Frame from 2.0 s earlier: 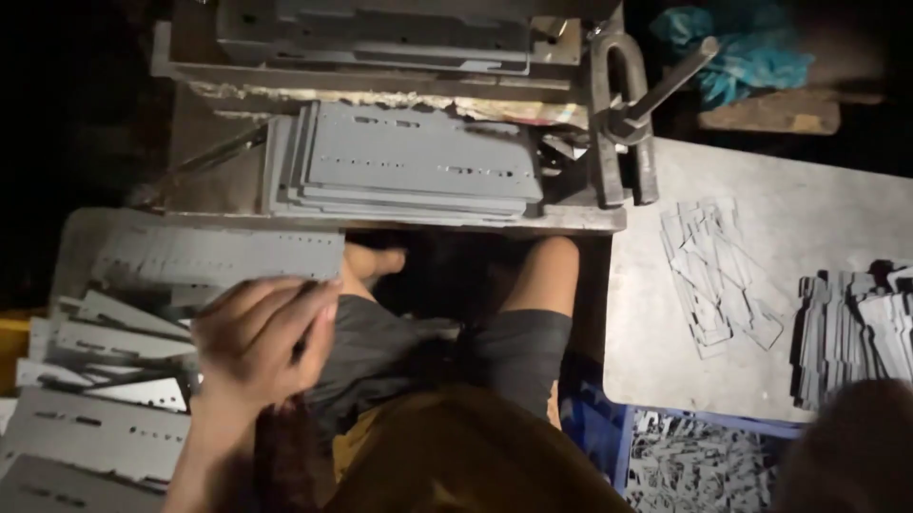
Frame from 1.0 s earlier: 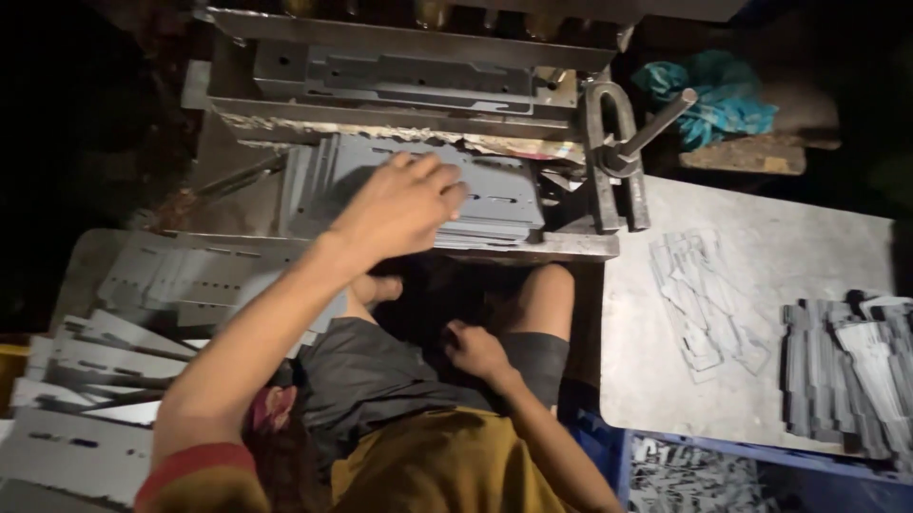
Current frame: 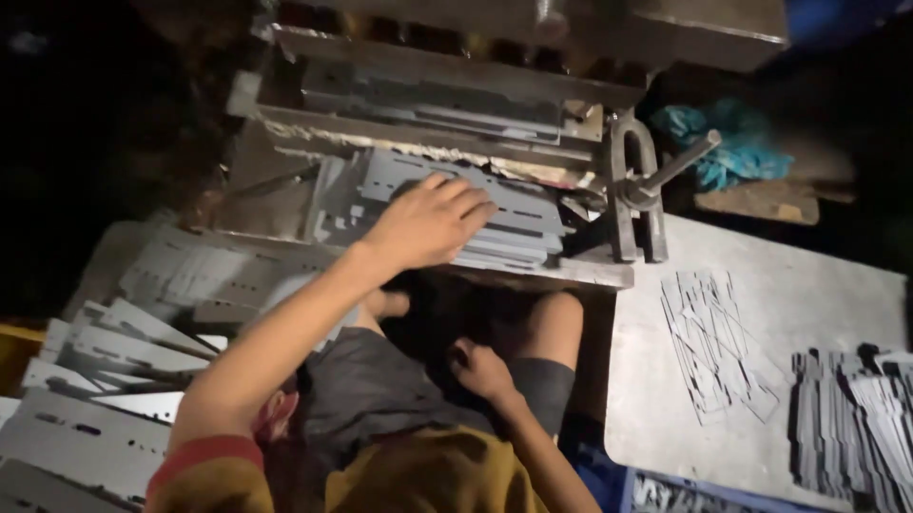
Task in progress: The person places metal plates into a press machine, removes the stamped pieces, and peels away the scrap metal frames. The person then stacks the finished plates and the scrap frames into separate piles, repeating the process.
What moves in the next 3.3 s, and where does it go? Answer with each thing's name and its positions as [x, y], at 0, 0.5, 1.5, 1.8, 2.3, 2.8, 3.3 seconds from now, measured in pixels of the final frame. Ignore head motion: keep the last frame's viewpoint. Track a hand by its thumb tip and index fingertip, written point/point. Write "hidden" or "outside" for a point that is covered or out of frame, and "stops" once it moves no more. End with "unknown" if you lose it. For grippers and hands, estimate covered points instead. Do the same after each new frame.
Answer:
left hand: [462, 233]/[490, 206] [488, 223]/[487, 205] [487, 213]/[486, 194] [484, 213]/[486, 195] [483, 231]/[479, 204] [469, 239]/[474, 216] [470, 238]/[473, 216]
right hand: [456, 360]/[459, 349] [453, 361]/[457, 349] [453, 364]/[455, 350] [453, 360]/[456, 348] [451, 357]/[451, 343] [451, 356]/[455, 346] [451, 355]/[453, 331]

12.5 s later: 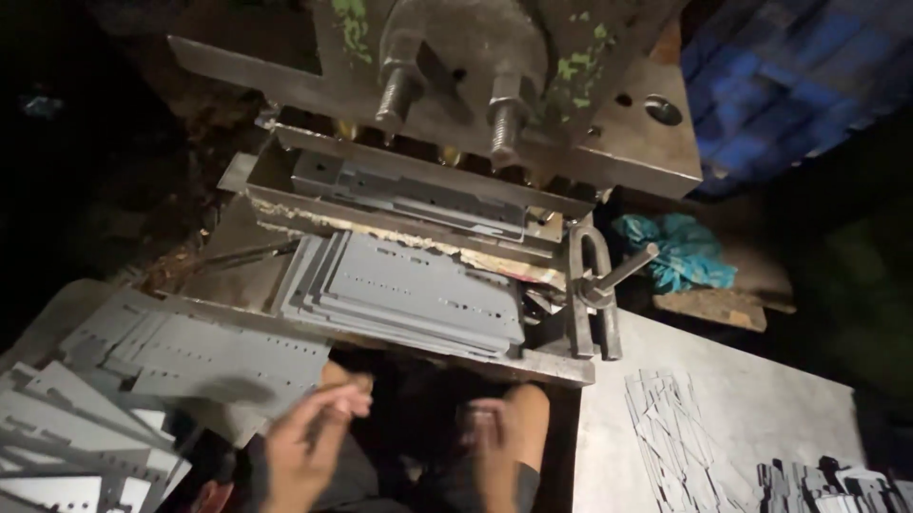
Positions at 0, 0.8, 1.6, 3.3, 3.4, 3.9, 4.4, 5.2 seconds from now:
left hand: [361, 413]/[368, 398] [432, 473]/[439, 468] [432, 490]/[437, 483] [424, 486]/[430, 478] unknown
right hand: [485, 421]/[484, 412] [393, 461]/[390, 448] [395, 454]/[392, 446] unknown

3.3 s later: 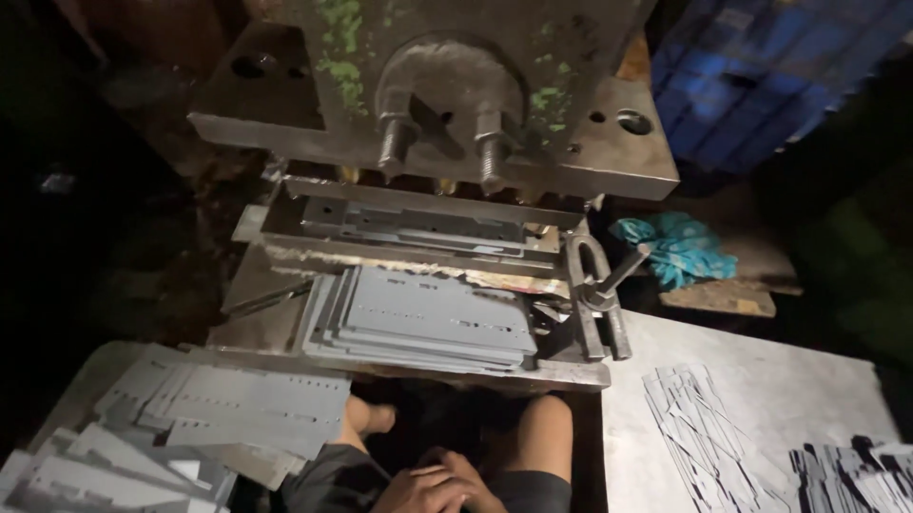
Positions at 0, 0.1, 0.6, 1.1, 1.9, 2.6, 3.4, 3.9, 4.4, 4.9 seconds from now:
gray perforated metal plate: [439, 312] [439, 312] [439, 312] [439, 312] [439, 312] [439, 312] [461, 288] [455, 304] [452, 289] [359, 348]

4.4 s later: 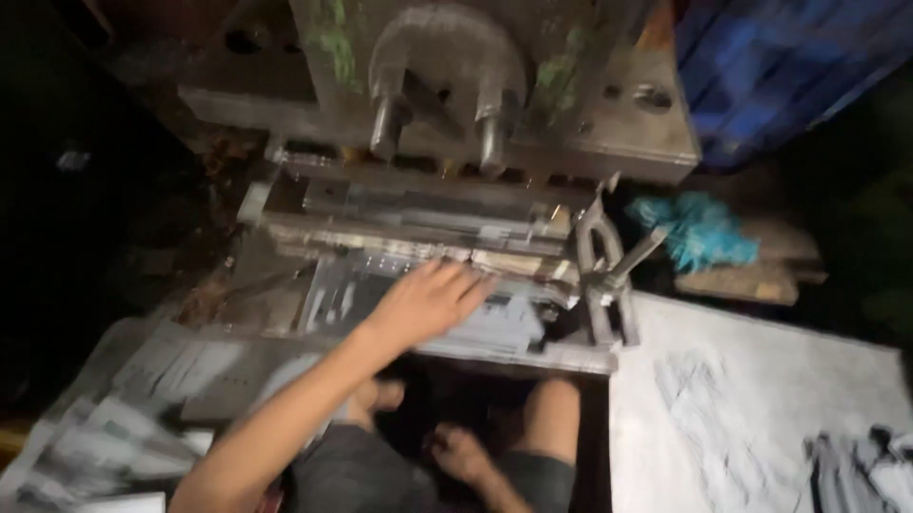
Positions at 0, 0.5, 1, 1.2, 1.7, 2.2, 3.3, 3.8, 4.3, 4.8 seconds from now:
gray perforated metal plate: [449, 274] [348, 335] [290, 363] [297, 350] [350, 280] [430, 203] [430, 203] [427, 223] [459, 251] [597, 423]
gray perforated metal plate: hidden [422, 305] [422, 305] [422, 305] [422, 305] [422, 305] [246, 332] [325, 268] [294, 296] [413, 200]
thin scrap metal frame: [435, 217] [435, 217] [435, 217] [435, 217] [423, 354] hidden [698, 422] stops
left hand: [472, 300]/[489, 274] [342, 394]/[336, 367] [271, 420]/[277, 394] [276, 402]/[286, 371] [348, 341]/[351, 326] [432, 246]/[443, 260] [204, 381]/[207, 368] [306, 319]/[301, 322] [274, 336]/[278, 325] [406, 212]/[416, 221]
right hand: [435, 440]/[432, 432] [429, 444]/[429, 433] [504, 363]/[498, 347] [495, 313]/[489, 297] [541, 382]/[519, 394] unknown

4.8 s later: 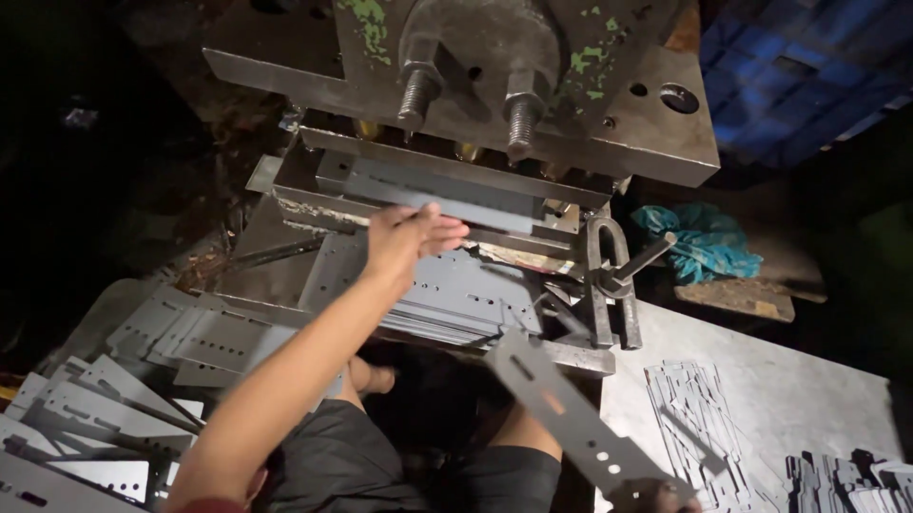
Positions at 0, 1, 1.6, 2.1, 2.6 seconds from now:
gray perforated metal plate: [592, 427] [516, 448] [450, 380] [367, 338] [346, 295]
left hand: [428, 207]/[436, 216] [491, 413]/[512, 423] [389, 409]/[417, 338] [332, 382]/[336, 308] [322, 332]/[312, 272]
right hand: [658, 478]/[640, 469] [614, 435]/[606, 436] [611, 411]/[609, 392] [554, 374]/[555, 359] [510, 225]/[497, 239]

